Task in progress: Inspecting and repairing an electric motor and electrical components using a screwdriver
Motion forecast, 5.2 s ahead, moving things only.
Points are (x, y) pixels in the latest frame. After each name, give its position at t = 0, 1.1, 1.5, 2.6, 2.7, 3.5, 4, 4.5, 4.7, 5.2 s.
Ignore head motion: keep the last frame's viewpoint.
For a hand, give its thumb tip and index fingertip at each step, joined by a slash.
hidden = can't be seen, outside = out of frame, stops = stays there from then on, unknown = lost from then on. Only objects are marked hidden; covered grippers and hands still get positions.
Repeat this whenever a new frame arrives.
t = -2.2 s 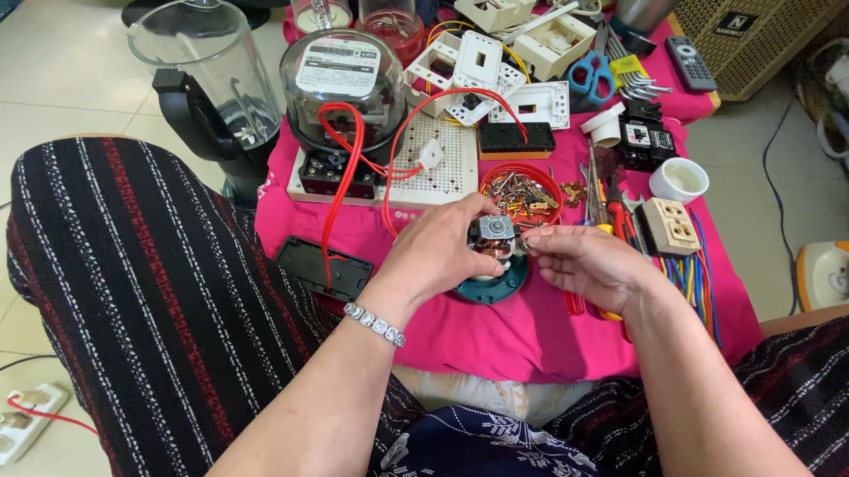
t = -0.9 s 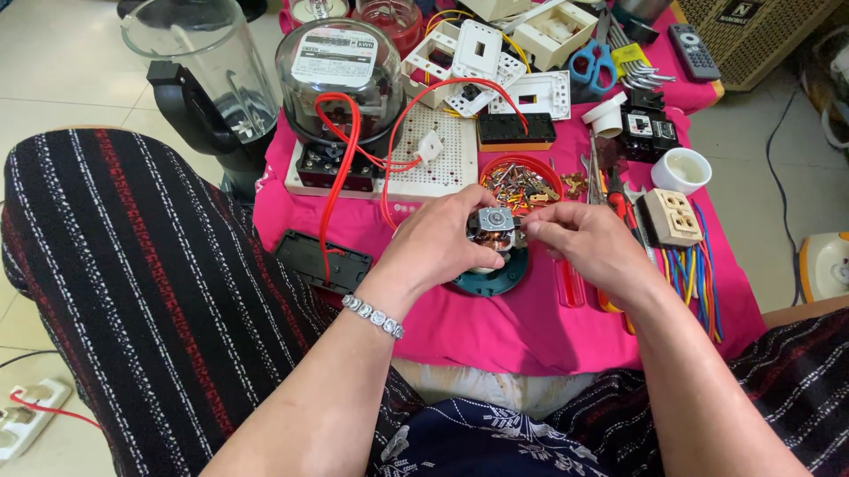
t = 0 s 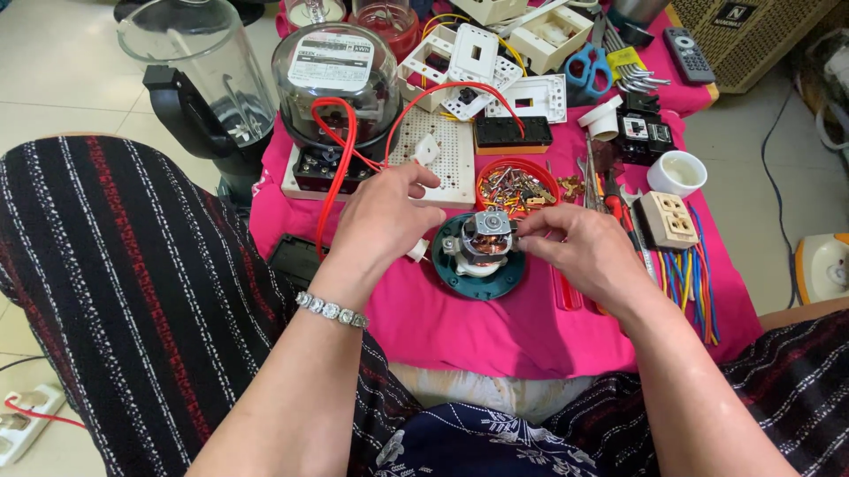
left hand: (440, 219)/(435, 188) (447, 214)/(441, 190) (449, 215)/(442, 192) (450, 217)/(446, 197) stops
right hand: (530, 254)/(525, 243) (522, 250)/(530, 249) (517, 235)/(532, 252) (518, 242)/(528, 256) (519, 241)/(528, 255) stops

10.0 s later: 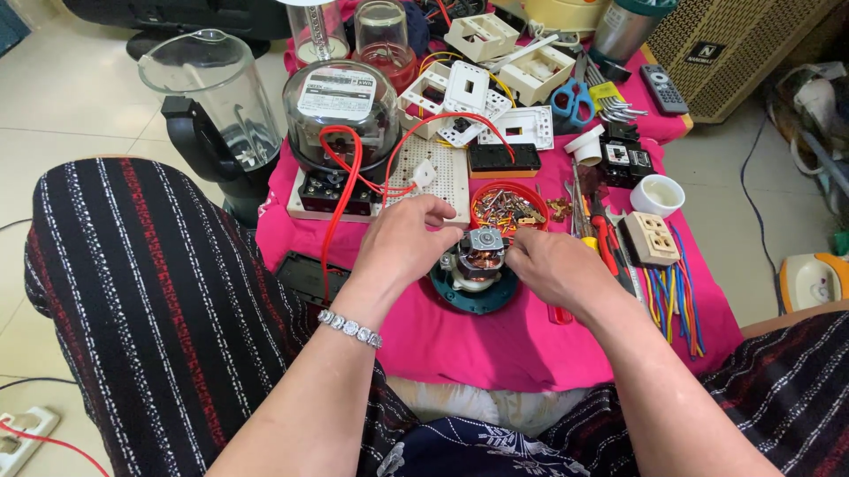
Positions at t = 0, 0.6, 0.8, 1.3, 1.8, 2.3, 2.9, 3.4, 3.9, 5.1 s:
electric motor with round teal base: (478, 268) (478, 268) (478, 268) (478, 268) (478, 268) (478, 268) (478, 268) (480, 269) (483, 265) (517, 224)
left hand: (454, 238)/(450, 220) (454, 234)/(453, 219) (454, 234)/(453, 219) (452, 234)/(453, 221) (455, 234)/(455, 221) (453, 236)/(463, 227) (454, 236)/(466, 228) (499, 261)/(475, 236) (500, 280)/(476, 239) (507, 265)/(534, 209)
right hand: (514, 253)/(525, 267) (516, 254)/(523, 267) (516, 253)/(522, 263) (515, 251)/(523, 263) (515, 251)/(525, 264) (511, 253)/(520, 263) (514, 252)/(522, 266) (513, 254)/(524, 272) (514, 254)/(522, 272) (549, 185)/(513, 218)

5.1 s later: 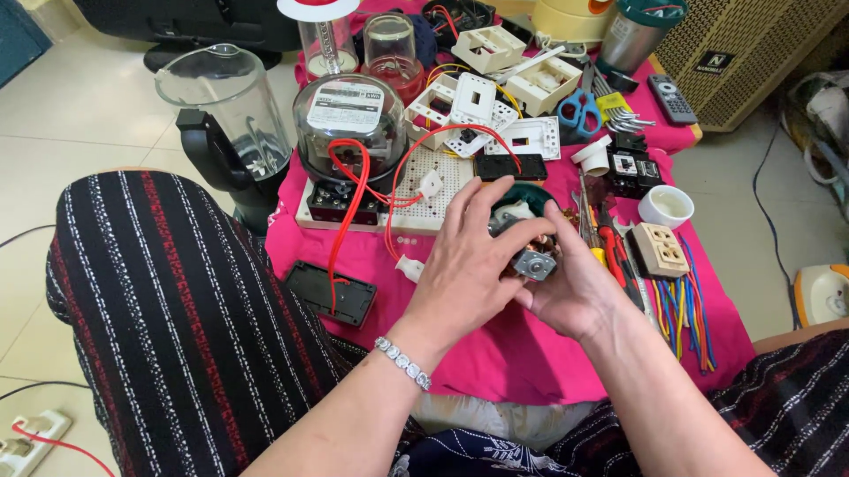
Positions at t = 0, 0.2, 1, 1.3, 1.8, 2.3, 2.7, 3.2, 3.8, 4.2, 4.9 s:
electric motor with round teal base: (527, 236) (525, 232) (518, 240) (504, 249) (477, 245) (433, 221) stops
long screwdriver with clear red handle: (570, 323) (570, 323) (570, 323) (570, 323) (570, 323) (570, 323) (570, 323) (570, 323) (570, 323) (558, 267) (566, 239)
left hand: (517, 277)/(543, 222) (516, 280)/(549, 205) (539, 237)/(476, 203) (531, 246)/(462, 226) (500, 224)/(439, 228) (427, 188)/(420, 223) (423, 191)/(423, 219) (426, 202)/(436, 220) (428, 197)/(429, 219) (427, 193)/(424, 224) (435, 193)/(410, 230)
right hand: (559, 198)/(522, 230) (554, 206)/(517, 220) (537, 196)/(529, 213) (510, 217)/(531, 216) (489, 227)/(511, 192) (519, 234)/(536, 210) (586, 234)/(593, 221) (608, 248)/(612, 253) (585, 268)/(588, 269) (557, 279)/(583, 277) (579, 271)/(577, 261)

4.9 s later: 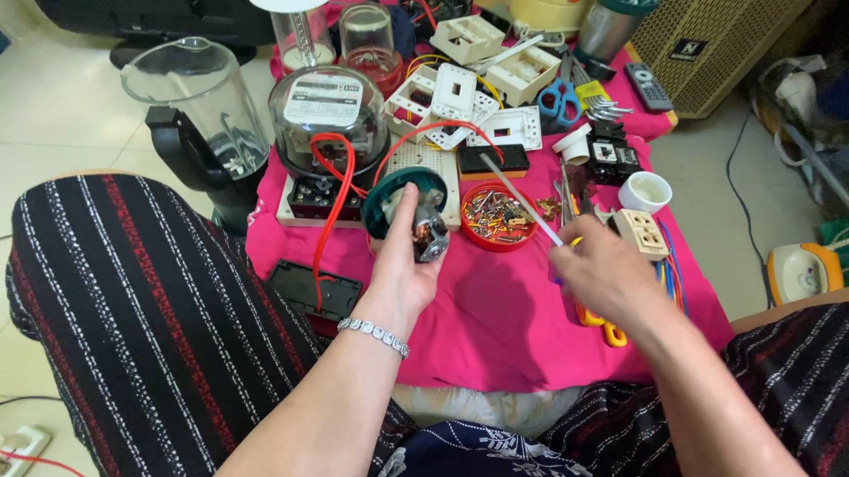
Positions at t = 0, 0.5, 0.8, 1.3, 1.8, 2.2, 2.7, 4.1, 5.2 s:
electric motor with round teal base: (418, 212) (410, 216) (409, 215) (406, 213) stops
long screwdriver with clear red handle: (541, 223) (544, 256) (536, 245) (509, 263) (508, 275) (521, 289) (518, 292) (533, 267) (526, 279)
left hand: (413, 184)/(391, 223) (404, 196)/(404, 207) (402, 196)/(400, 210) (398, 193)/(398, 208) (401, 198)/(398, 209) (402, 201)/(393, 215) (399, 200)/(394, 212) (403, 198)/(403, 204) (405, 197)/(411, 201)
right hand: (557, 256)/(556, 247) (530, 312)/(522, 272) (530, 314)/(513, 271) (524, 324)/(503, 285) (525, 311)/(497, 280) (523, 310)/(493, 283) (523, 309)/(504, 303) (531, 301)/(507, 291) (508, 319)/(500, 297)

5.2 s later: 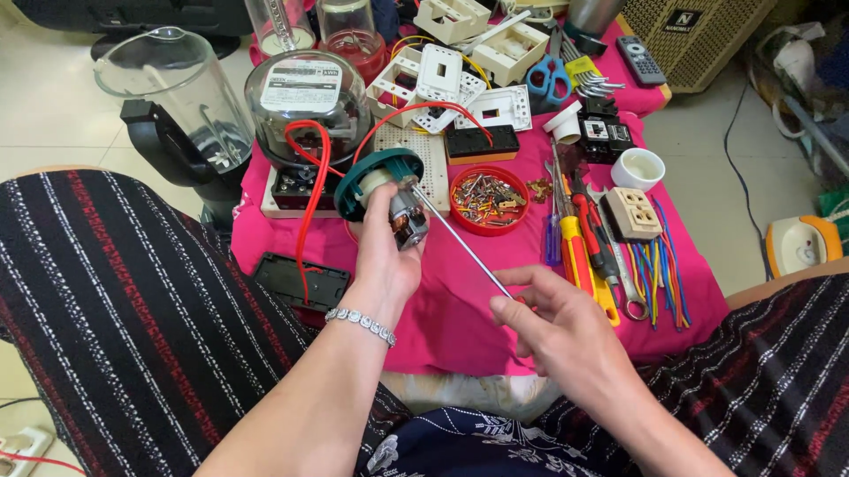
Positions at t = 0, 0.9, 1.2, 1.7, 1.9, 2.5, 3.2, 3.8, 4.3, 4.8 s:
electric motor with round teal base: (391, 197) (390, 193) (393, 192) (393, 191) (394, 194) (398, 184) (393, 177) (433, 183) (459, 174) (490, 175)
long screwdriver with clear red handle: (490, 274) (487, 277) (490, 279) (491, 276) (488, 283) (485, 276) (484, 275) (484, 270) (491, 248) (542, 215)
left hand: (391, 187)/(398, 190) (385, 184)/(390, 187) (388, 183)/(396, 187) (387, 181)/(396, 184) (388, 183)/(398, 187) (390, 174)/(401, 178) (388, 169)/(385, 174) (446, 165)/(408, 160) (476, 175)/(410, 126) (476, 195)/(438, 154)
right hand: (498, 308)/(491, 286) (499, 296)/(482, 286) (530, 287)/(481, 278) (534, 285)/(484, 282) (499, 303)/(481, 280) (518, 289)/(471, 273) (516, 285)/(459, 288) (461, 212)/(448, 230) (487, 209)/(460, 227) (516, 202)/(528, 191)

